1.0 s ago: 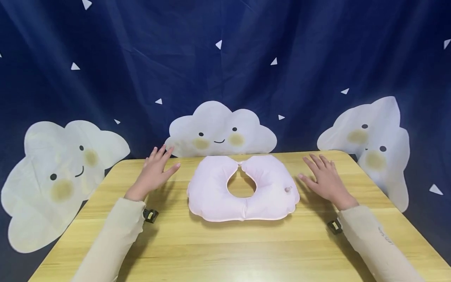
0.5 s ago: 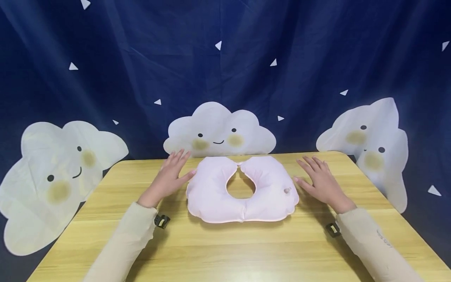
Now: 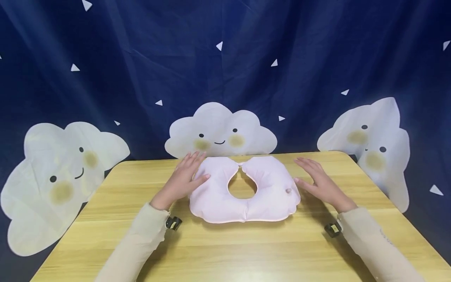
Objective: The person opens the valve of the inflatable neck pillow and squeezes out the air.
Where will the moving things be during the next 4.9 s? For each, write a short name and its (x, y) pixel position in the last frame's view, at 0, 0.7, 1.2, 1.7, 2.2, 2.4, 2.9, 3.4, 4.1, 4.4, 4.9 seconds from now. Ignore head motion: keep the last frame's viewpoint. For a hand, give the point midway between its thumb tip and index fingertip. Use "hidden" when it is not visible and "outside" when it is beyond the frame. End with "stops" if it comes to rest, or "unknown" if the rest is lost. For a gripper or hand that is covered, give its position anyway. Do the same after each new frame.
left hand: (205, 165) (224, 172) (235, 174) (246, 178) (255, 183) (260, 185) (271, 187) (281, 190) (285, 190) stops
right hand: (295, 171) (290, 182) (288, 188) (290, 192) (289, 193) (289, 192) (290, 192) (290, 192) (289, 191) stops

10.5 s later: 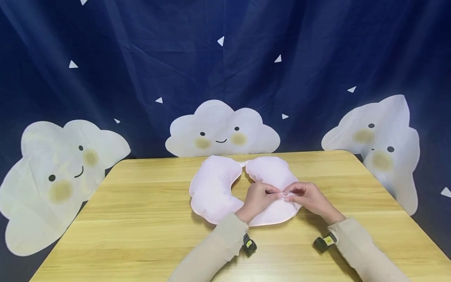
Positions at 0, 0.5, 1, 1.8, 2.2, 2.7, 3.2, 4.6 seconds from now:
left hand: (281, 194) (280, 195) (280, 197) (279, 199) (278, 197) (278, 196) (276, 196) (220, 170)

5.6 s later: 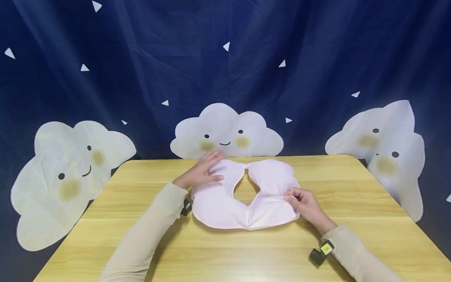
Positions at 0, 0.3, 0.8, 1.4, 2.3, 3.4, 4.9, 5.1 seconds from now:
left hand: (224, 167) (229, 171) (230, 171) (231, 172) (230, 172) (232, 177) (230, 181) (230, 182)

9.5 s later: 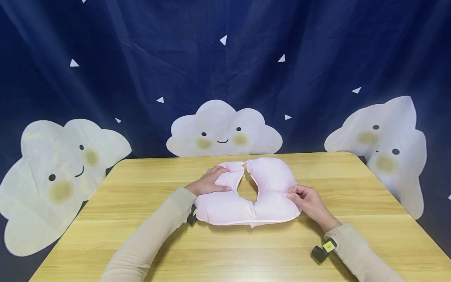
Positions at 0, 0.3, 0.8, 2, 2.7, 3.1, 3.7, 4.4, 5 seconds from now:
pink inflatable neck pillow: (249, 203) (249, 203) (250, 203) (248, 207) (248, 210) stops
left hand: (229, 181) (229, 181) (230, 181) (225, 195) (227, 205) (229, 209) (232, 211) (235, 217) (236, 219)

